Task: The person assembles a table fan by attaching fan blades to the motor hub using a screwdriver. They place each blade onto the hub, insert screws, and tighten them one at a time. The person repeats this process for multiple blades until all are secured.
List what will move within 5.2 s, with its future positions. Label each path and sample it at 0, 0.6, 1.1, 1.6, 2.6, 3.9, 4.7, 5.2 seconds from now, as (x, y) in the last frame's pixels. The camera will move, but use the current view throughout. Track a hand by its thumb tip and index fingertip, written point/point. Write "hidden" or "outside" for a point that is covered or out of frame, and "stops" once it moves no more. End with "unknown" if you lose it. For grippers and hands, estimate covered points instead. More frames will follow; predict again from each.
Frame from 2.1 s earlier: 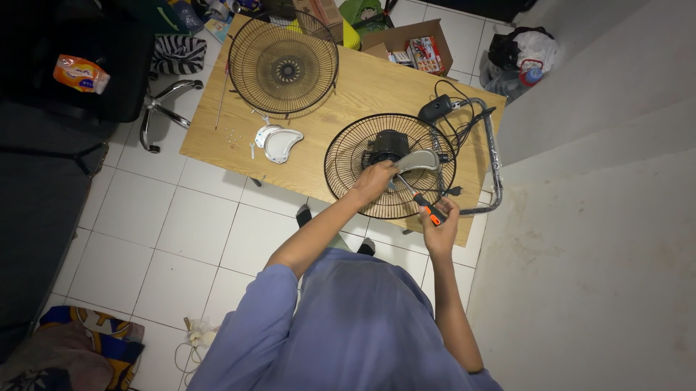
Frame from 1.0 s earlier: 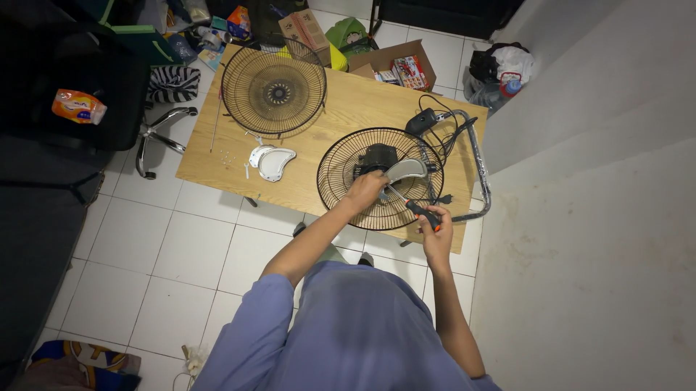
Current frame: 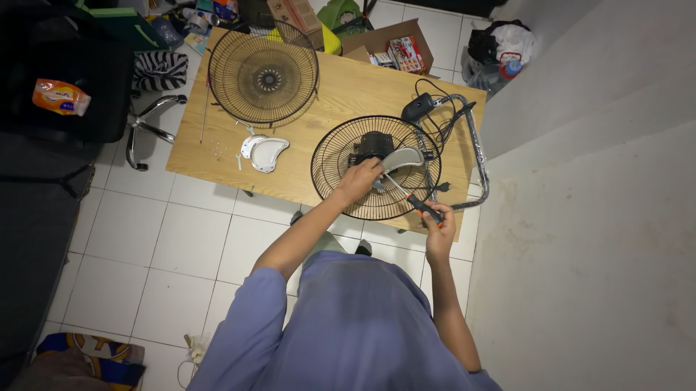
orange and black screwdriver: (414, 200) (410, 201) (358, 193) (266, 178) (231, 164) (415, 235) (417, 232) (401, 224)
silver fan blade: (403, 159) (375, 205) (380, 210) (380, 210) (380, 210) (380, 210) (394, 171) (373, 165)
metal blade hub: (378, 184) (377, 181) (373, 188) (373, 188) (373, 188) hidden (371, 196) (370, 198)
left hand: (376, 178)/(382, 171) (367, 187)/(367, 183) (302, 193)/(302, 187) (188, 181)/(184, 179) (188, 157)/(190, 153) (376, 192)/(390, 187) (366, 202)/(372, 182) (374, 192)/(372, 189)
right hand: (427, 212)/(432, 207) (436, 216)/(440, 211) (389, 199)/(391, 194) (287, 179)/(279, 174) (247, 169)/(245, 165) (424, 260)/(419, 237) (435, 251)/(420, 235) (420, 241)/(408, 227)

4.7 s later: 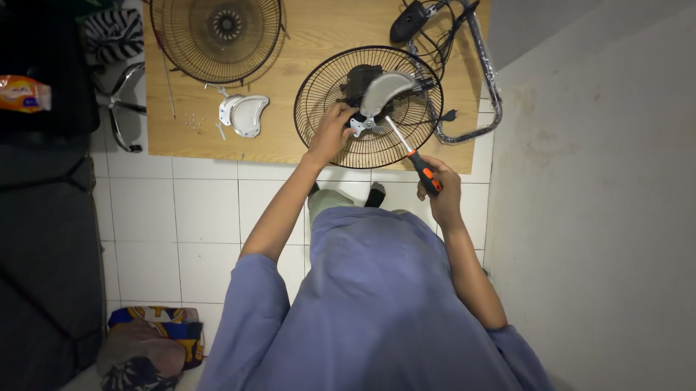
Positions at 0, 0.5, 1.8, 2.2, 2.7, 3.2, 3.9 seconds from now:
orange and black screwdriver: (414, 156) (396, 151) (398, 138) (399, 137) (400, 139) (401, 143) (405, 136)
silver fan blade: (386, 90) (361, 89) (367, 90) (378, 90) (389, 94) (392, 94) (390, 85)
left hand: (355, 133)/(356, 109) (362, 120)/(360, 117) (370, 113)/(364, 109) (373, 113)/(372, 107) (377, 110)/(372, 108) (379, 110)/(376, 107) (380, 103)/(375, 102)
right hand: (437, 173)/(419, 158) (419, 166)/(405, 153) (404, 148)/(406, 141) (412, 145)/(407, 137) (409, 143)/(406, 153) (401, 150)/(406, 136) (414, 141)/(406, 137)

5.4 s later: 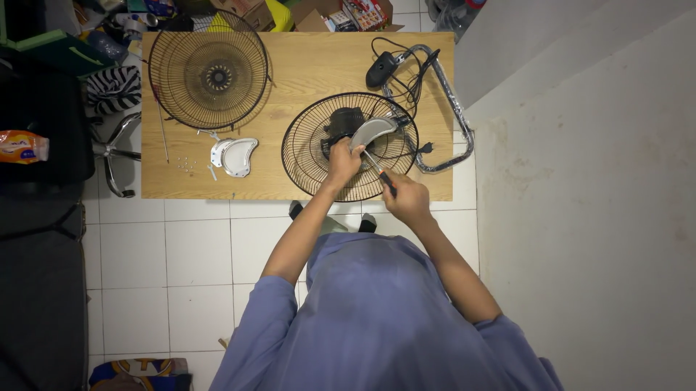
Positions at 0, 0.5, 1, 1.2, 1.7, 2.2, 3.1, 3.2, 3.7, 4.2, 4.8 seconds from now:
orange and black screwdriver: (382, 174) (385, 173) (381, 166) (379, 165) (379, 158) (371, 155) (374, 151) (372, 152) (375, 152) (382, 156) (370, 161)
silver fan blade: (372, 130) (371, 130) (357, 123) (358, 123) (353, 123) (345, 128) (343, 127) (343, 128) (345, 127) (345, 128) (315, 133)
left hand: (362, 145)/(358, 144) (362, 145)/(357, 145) (357, 141)/(353, 138) (357, 140)/(353, 137) (353, 143)/(352, 144) (350, 149)/(351, 146) (346, 146)/(353, 148) (346, 145)/(352, 148) (346, 146)/(353, 147) (346, 146)/(351, 148) (328, 151)/(329, 153)
right hand: (388, 182)/(388, 175) (388, 183)/(390, 174) (383, 177)/(389, 169) (379, 179)/(393, 164) (385, 166)/(392, 151) (377, 167)/(379, 146) (379, 155)/(383, 140) (377, 163)/(376, 147) (374, 157)/(383, 143) (391, 167)/(390, 155) (385, 177)/(389, 166)

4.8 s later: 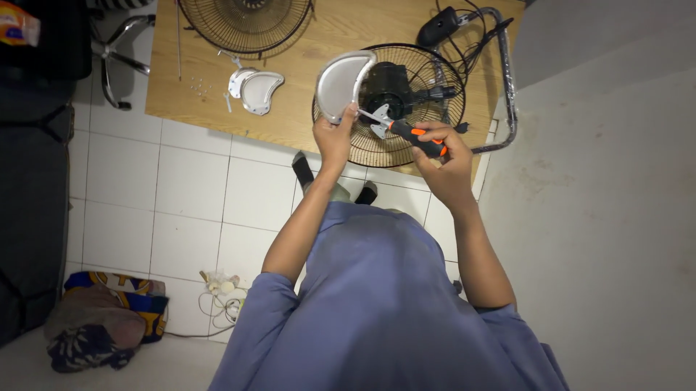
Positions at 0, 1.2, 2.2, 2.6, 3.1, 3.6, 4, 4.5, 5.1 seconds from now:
orange and black screwdriver: (402, 129) (177, 95) (230, 31) (228, 37) (187, 55) (154, 56) (159, 52) (176, 57) (342, 134)
silver fan blade: (341, 83) (182, 83) (240, 76) (237, 75) (222, 83) stops
left hand: (353, 107)/(353, 110) (176, 100)/(187, 99) (226, 84)/(223, 86) (222, 81)/(215, 81) (180, 74)/(174, 64) (130, 80)/(127, 79) (141, 83)/(136, 80) (126, 72)/(113, 62) (277, 135)/(282, 126)
right hand: (414, 151)/(422, 139) (177, 105)/(180, 97) (220, 43)/(226, 54) (219, 50)/(225, 59) (185, 71)/(189, 79) (149, 69)/(163, 83) (152, 66)/(162, 78) (165, 71)/(171, 77) (323, 129)/(325, 131)

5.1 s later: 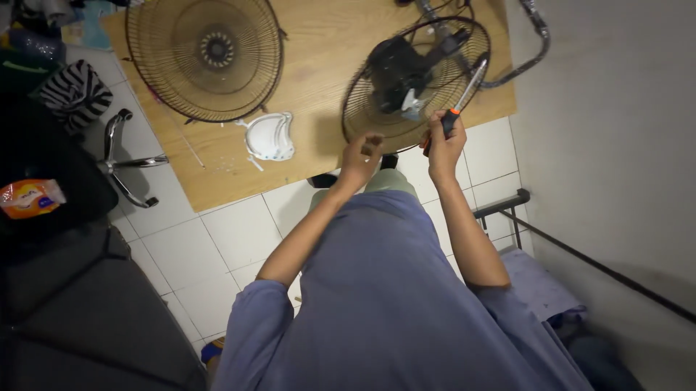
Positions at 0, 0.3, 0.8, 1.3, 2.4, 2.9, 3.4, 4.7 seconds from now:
orange and black screwdriver: (457, 109) (495, 81) (489, 65) (477, 80) (478, 58) (477, 62) (479, 60) (472, 68)
metal blade hub: (412, 104) (412, 104) (444, 87) (428, 88) (425, 101) stops
left hand: (382, 145)/(381, 134) (421, 102)/(414, 89) (446, 81)/(444, 72) (428, 88)/(429, 82) (425, 73)/(435, 95) (423, 76)/(435, 86) stops
right hand: (434, 115)/(435, 116) (475, 96)/(476, 93) (476, 82)/(473, 80) (465, 95)/(463, 96) (457, 77)/(469, 74) (463, 75)/(467, 83) (467, 73)/(468, 82) (465, 84)/(467, 80)

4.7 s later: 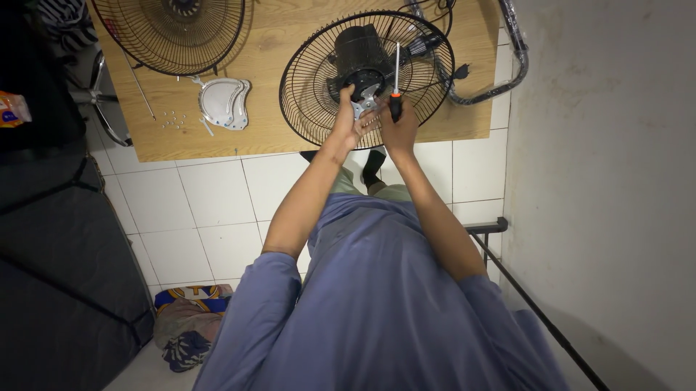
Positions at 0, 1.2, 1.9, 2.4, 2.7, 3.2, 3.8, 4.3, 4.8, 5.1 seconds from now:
orange and black screwdriver: (396, 89) (397, 89) (395, 88) (390, 86) (397, 89) (408, 102) (386, 101) (317, 111) (294, 111) (288, 108)
metal blade hub: (364, 106) (365, 101) (364, 101) (361, 100) (364, 101) (367, 107) (359, 83) (339, 59) (341, 72) (338, 73)
left hand: (351, 84)/(377, 95) (350, 82)/(373, 95) (351, 84)/(376, 96) (343, 96)/(359, 99) (360, 100)/(368, 97) (367, 114)/(365, 107) (349, 85)/(360, 66) (336, 45)/(357, 24) (353, 49)/(360, 47) (354, 51)/(360, 47)
right hand: (385, 105)/(388, 101) (383, 103)/(387, 105) (380, 102)/(384, 100) (371, 104)/(381, 96) (375, 107)/(384, 104) (386, 110)/(393, 110) (363, 104)/(367, 101) (316, 111)/(307, 101) (299, 112)/(287, 99) (293, 109)/(279, 96)

